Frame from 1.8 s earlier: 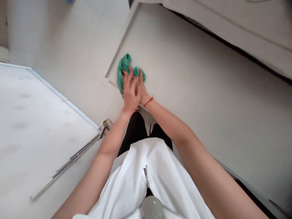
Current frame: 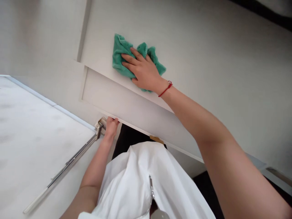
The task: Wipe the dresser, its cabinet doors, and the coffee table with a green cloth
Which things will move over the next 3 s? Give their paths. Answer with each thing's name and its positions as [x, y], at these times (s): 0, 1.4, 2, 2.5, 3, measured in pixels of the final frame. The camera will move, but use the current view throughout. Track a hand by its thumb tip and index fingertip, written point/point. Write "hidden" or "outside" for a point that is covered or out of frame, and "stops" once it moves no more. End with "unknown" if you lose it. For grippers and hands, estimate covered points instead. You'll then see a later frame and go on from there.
green cloth: [136, 61] [195, 84] [194, 84] [197, 84] [124, 62]
white tilt-out cabinet door with gold handle: [151, 120] [154, 131] [151, 127] [158, 105] hidden
left hand: [120, 117]/[116, 116] [132, 137]/[127, 135] [131, 132]/[127, 130] [142, 88]/[146, 91] [116, 98]/[115, 95]
right hand: [134, 77]/[122, 65] [181, 98]/[179, 80] [179, 96]/[177, 80] [181, 97]/[179, 81] [107, 71]/[103, 57]

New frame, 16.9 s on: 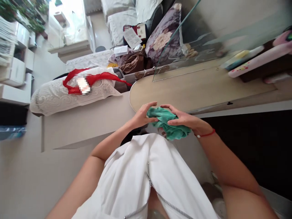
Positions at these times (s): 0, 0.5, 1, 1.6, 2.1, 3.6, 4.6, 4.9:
green cloth: [167, 122] [156, 106] [171, 77] [156, 99] [148, 90] [150, 90] [221, 89] [239, 90]
left hand: [158, 118]/[157, 109] [163, 96]/[155, 104] [140, 87]/[138, 85] [151, 102]/[147, 95] [143, 93]/[140, 87] [147, 91]/[141, 86] [224, 90]/[216, 82] [245, 92]/[236, 84]
right hand: [165, 119]/[159, 107] [171, 99]/[167, 108] [199, 70]/[198, 77] [155, 106]/[149, 100] [146, 93]/[141, 89] [148, 91]/[141, 86] [226, 91]/[215, 84] [243, 94]/[233, 86]

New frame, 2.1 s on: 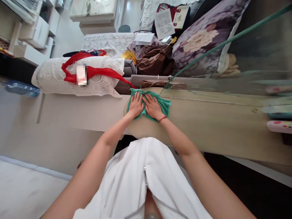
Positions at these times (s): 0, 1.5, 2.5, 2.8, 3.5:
green cloth: [149, 105] [152, 105] [242, 138] [268, 149] [143, 127]
left hand: [142, 106]/[142, 97] [147, 105]/[144, 96] [246, 141]/[241, 127] [275, 157]/[269, 141] [137, 130]/[131, 120]
right hand: [145, 107]/[142, 100] [149, 106]/[143, 97] [248, 143]/[238, 129] [270, 157]/[262, 141] [141, 132]/[134, 124]

